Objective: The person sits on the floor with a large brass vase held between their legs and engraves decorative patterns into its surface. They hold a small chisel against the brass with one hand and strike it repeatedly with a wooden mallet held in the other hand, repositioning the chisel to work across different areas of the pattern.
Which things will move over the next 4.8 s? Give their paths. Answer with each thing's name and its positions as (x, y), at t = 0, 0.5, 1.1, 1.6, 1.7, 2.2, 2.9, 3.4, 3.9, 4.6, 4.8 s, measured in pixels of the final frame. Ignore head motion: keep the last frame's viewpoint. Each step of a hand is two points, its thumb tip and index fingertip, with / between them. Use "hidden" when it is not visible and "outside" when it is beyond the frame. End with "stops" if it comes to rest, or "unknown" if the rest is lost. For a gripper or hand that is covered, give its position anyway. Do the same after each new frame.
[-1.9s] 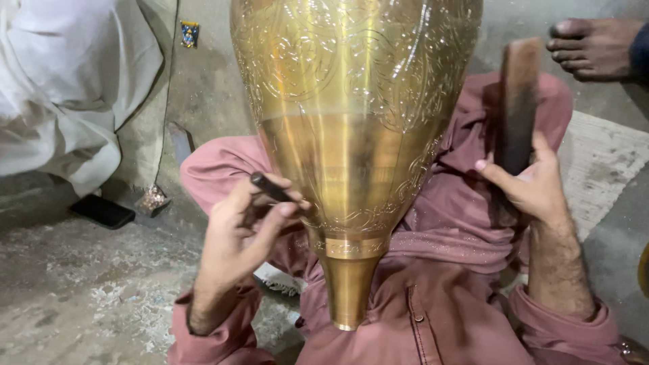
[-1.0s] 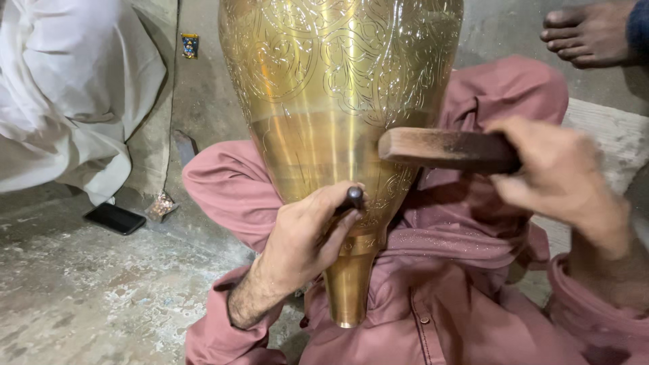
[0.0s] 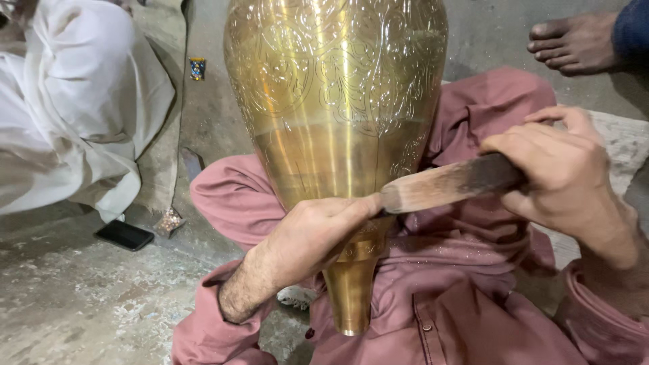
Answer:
small dark metal chisel: (385, 212) (397, 215) (261, 138) (278, 110) (283, 107) (289, 105) stops
flat wooden mallet: (467, 178) (523, 190) (523, 167) (463, 22) (424, 18) outside (220, 69) (195, 78) (186, 84) (163, 73) (220, 66)
left hand: (352, 233)/(382, 198) (355, 232)/(393, 202) (291, 147)/(268, 126) (304, 110)/(280, 101) (309, 108)/(283, 100) (316, 108)/(288, 100) (316, 103)/(290, 94) (311, 103)/(287, 96) (310, 106)/(287, 99) (311, 110)/(282, 95) (313, 107)/(285, 94)
right hand: (499, 171)/(493, 143) (494, 198)/(503, 160) (468, 185)/(479, 170) (536, 54)/outside (503, 23)/outside outside outside outside (257, 5)/outside outside outside

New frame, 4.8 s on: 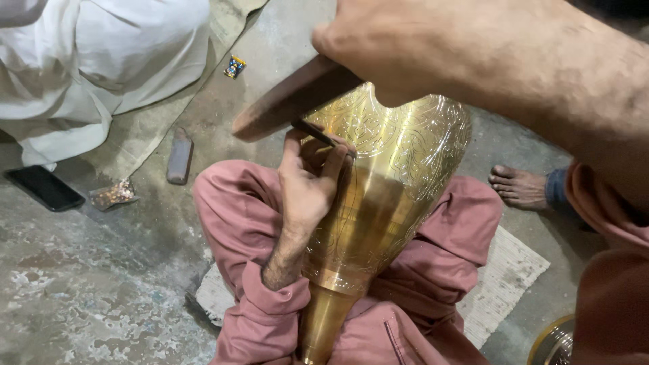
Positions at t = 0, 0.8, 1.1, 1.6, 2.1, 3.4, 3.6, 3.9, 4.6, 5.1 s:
small dark metal chisel: (320, 137) (328, 133) (334, 132) (340, 129) (346, 128) (357, 129) (358, 128) (361, 130) (371, 132) (375, 133)
flat wooden mallet: (304, 91) (274, 71) (318, 92) (305, 85) (304, 54) (359, 49) (360, 65) (357, 37) (391, 26) (408, 70)
left hand: (339, 151)/(321, 130) (348, 149)/(331, 130) (349, 148)/(336, 134) (355, 147)/(343, 135) (360, 147)/(348, 130) (364, 151)/(351, 125) (365, 151)/(354, 131) (366, 153)/(356, 130) (375, 157)/(367, 127) (376, 160)/(370, 133)
right hand: (378, 64)/(356, 54) (373, 60)/(348, 34) (408, 66)/(382, 50) (401, 62)/(376, 46) (407, 59)/(386, 31) (451, 76)/(438, 39) (453, 79)/(436, 45) (436, 65)/(429, 28) (457, 85)/(463, 47) (469, 121)/(469, 91)

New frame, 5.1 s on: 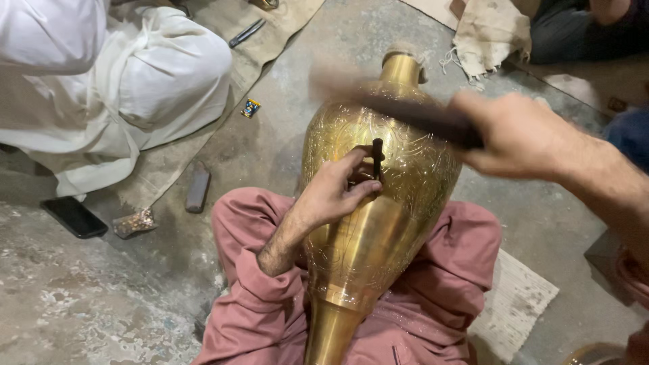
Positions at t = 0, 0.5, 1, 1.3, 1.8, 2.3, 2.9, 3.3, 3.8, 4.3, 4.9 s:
small dark metal chisel: (377, 162) (347, 182) (348, 180) (352, 176) (360, 180) (365, 178) (369, 176) (374, 180) (384, 184) (339, 197) (313, 194)
flat wooden mallet: (404, 107) (385, 105) (313, 133) (346, 143) (365, 144) (376, 135) (388, 141) (400, 114) (404, 154) (352, 148) (325, 122)
left hand: (379, 187)/(372, 162) (363, 194)/(350, 182) (362, 197)/(348, 182) (361, 196)/(355, 179) (364, 196)/(355, 176) (365, 198)/(359, 180) (372, 200)/(367, 174) (374, 204)/(369, 175) (377, 208)/(382, 177) (352, 212)/(343, 199) (335, 205)/(321, 185)
right hand: (462, 150)/(460, 124) (453, 139)/(460, 108) (401, 134)/(379, 111) (428, 146)/(412, 126) (443, 140)/(429, 122) (454, 147)/(444, 126) (446, 161)/(449, 145) (450, 164)/(456, 141) (460, 185)/(464, 165) (448, 169)/(442, 150) (435, 159)/(433, 113)

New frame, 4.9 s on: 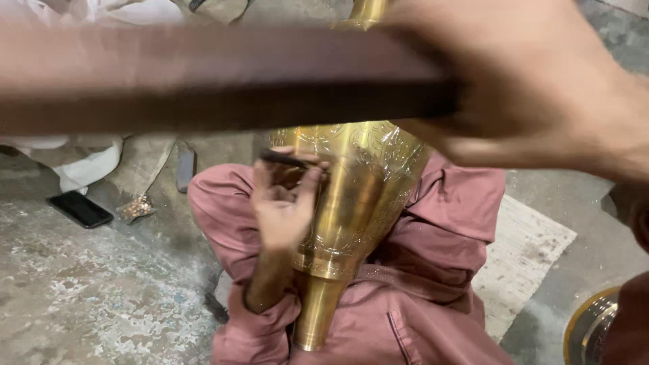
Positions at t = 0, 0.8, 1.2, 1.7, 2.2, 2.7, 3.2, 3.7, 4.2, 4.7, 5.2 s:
small dark metal chisel: (290, 161) (351, 143) (357, 149) (363, 152) (354, 154) (303, 181) (312, 179) (301, 179) (306, 173) (313, 172) (321, 171)
flat wooden mallet: (253, 79) (476, 81) (392, 110) (398, 118) (395, 118) (313, 138) (311, 148) (284, 144) (277, 138) (272, 112) (299, 117)
left hand: (315, 171)/(297, 151) (351, 171)/(343, 134) (355, 171)/(352, 138) (356, 174)/(360, 138) (344, 179)/(350, 146) (329, 190)/(320, 182) (327, 187)/(313, 180) (322, 189)/(307, 182) (326, 188)/(314, 178) (331, 186)/(320, 174) (337, 187)/(325, 176)
right hand: (393, 105)/(378, 48) (444, 117)/(459, 84) (447, 122)/(451, 97) (439, 126)/(439, 106) (435, 140)/(437, 116) (404, 123)/(372, 99) (364, 124)/(367, 98) (332, 127)/(330, 107) (359, 124)/(337, 104) (344, 119)/(325, 89) (372, 124)/(361, 99)

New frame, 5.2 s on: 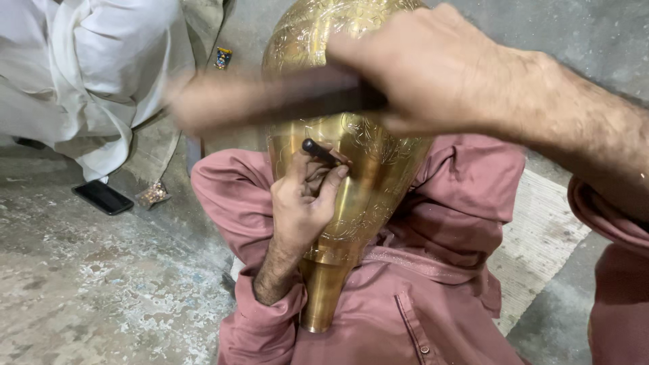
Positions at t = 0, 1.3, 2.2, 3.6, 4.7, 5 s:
small dark metal chisel: (322, 153) (337, 154) (354, 153) (383, 167) (394, 185) (395, 192)
flat wooden mallet: (292, 98) (345, 92) (391, 105) (509, 142) (492, 198) (517, 201)
left hand: (340, 169)/(327, 158) (349, 176)/(339, 146) (352, 178)/(348, 146) (365, 186)/(388, 158) (368, 196)/(404, 178) (364, 195)/(406, 182)
right hand: (371, 101)/(357, 74) (414, 103)/(395, 70) (443, 111)/(431, 81) (470, 160)/(476, 159) (460, 198)/(468, 197) (454, 204)/(464, 199)

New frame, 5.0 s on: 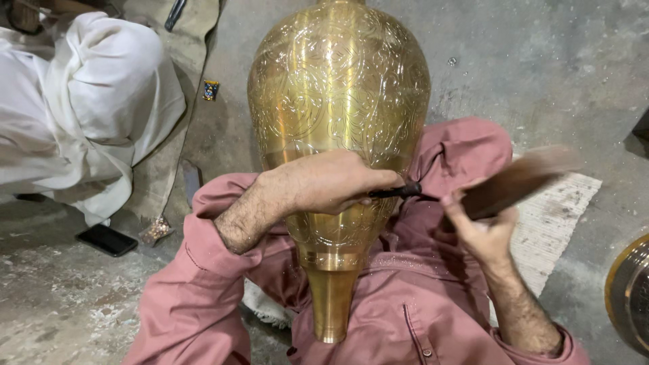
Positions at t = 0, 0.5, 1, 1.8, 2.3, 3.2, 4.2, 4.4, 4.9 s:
small dark metal chisel: (392, 193) (343, 181) (315, 190) (310, 202) (314, 202) (326, 199) (337, 188) (342, 188) (352, 189)
flat wooden mallet: (512, 186) (447, 158) (307, 142) (320, 148) (299, 175) (326, 168) (357, 128) (375, 114) (414, 138)
left hand: (363, 200)/(402, 182) (347, 197)/(349, 170) (326, 201)/(313, 185) (331, 205)/(309, 191) (330, 207)/(314, 199) (336, 205)/(316, 186) (343, 205)/(335, 190) (345, 208)/(338, 185) (349, 211)/(350, 188)
right hand: (452, 197)/(460, 191) (456, 181)/(450, 158) (373, 137)/(365, 109) (385, 144)/(378, 105) (369, 156)/(344, 121) (383, 140)/(376, 120) (405, 135)/(401, 113) (410, 139)/(409, 112) (440, 147)/(430, 121)

